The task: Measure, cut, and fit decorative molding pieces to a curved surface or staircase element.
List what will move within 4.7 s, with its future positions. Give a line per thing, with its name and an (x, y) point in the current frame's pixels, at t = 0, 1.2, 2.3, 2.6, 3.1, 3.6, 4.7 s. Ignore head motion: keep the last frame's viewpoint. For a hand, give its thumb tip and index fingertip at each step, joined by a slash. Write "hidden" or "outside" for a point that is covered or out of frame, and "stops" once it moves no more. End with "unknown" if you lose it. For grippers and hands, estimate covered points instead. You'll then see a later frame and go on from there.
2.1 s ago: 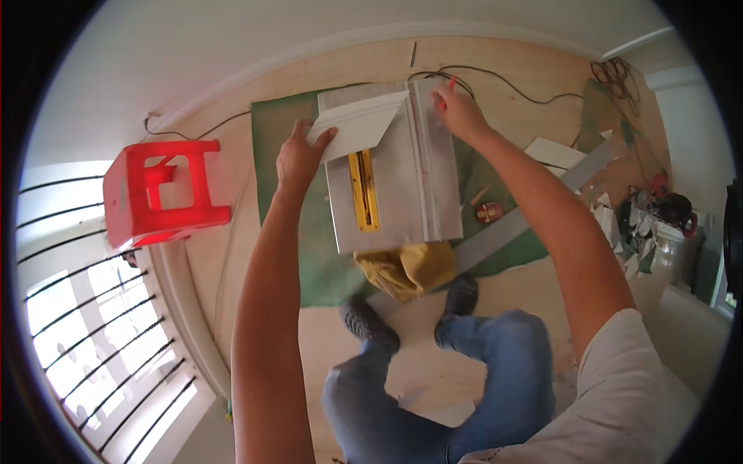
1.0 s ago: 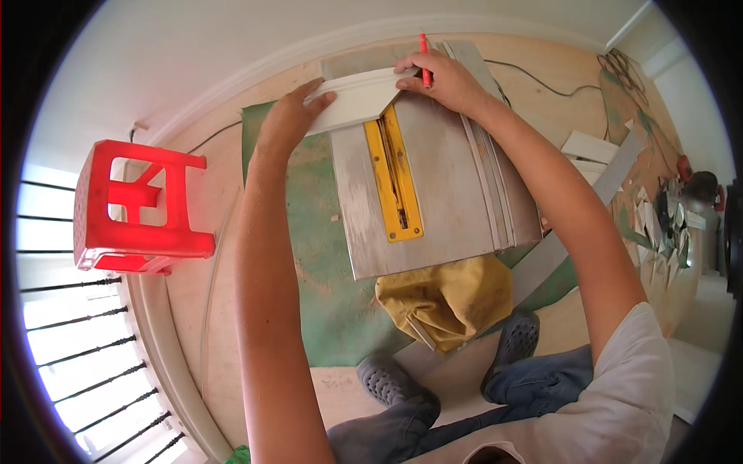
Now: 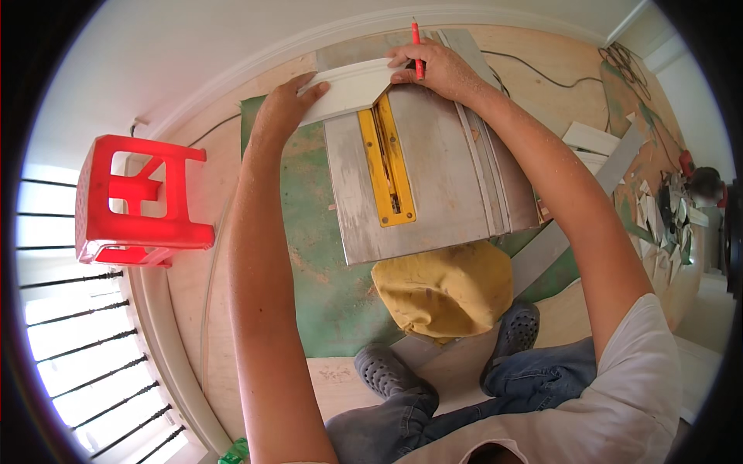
white molding piece: (347, 89) (346, 94) (348, 83) (357, 80) (364, 82) (366, 83) (369, 93)
red pencil: (417, 50) (415, 54) (415, 45) (420, 47) (432, 49) (435, 51) (438, 57)
left hand: (328, 83)/(308, 78) (326, 90)/(307, 83) (332, 77)/(306, 71) (339, 77)/(310, 77) (346, 78)/(319, 77) (347, 79)/(321, 76) (348, 88)/(322, 85)
right hand: (391, 80)/(396, 63) (392, 86)/(396, 69) (394, 72)/(395, 59) (402, 72)/(398, 57) (408, 77)/(408, 60) (411, 79)/(410, 62) (413, 84)/(416, 71)

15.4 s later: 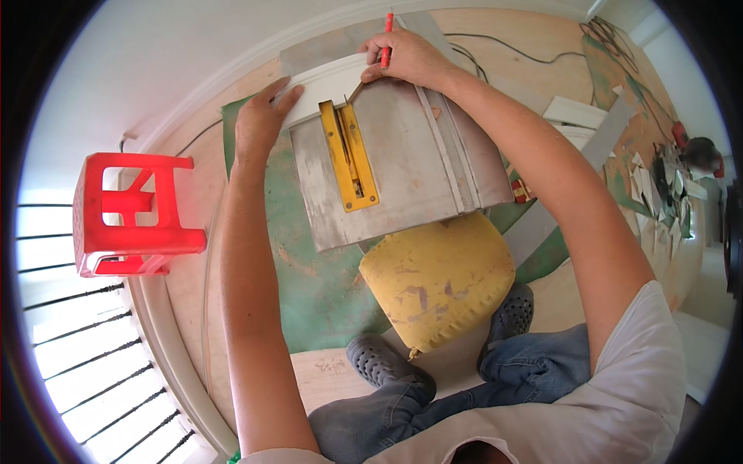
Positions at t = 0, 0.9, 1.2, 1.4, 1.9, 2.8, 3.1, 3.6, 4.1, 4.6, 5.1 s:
right hand: (365, 79)/(377, 65) (370, 75)/(386, 62) (373, 77)/(387, 65) (371, 78)/(387, 65) (361, 81)/(378, 62) (367, 72)/(381, 59) (358, 67)/(362, 44) (359, 77)/(360, 51) (361, 82)/(363, 54) (360, 81)/(362, 53) (354, 72)/(360, 47)

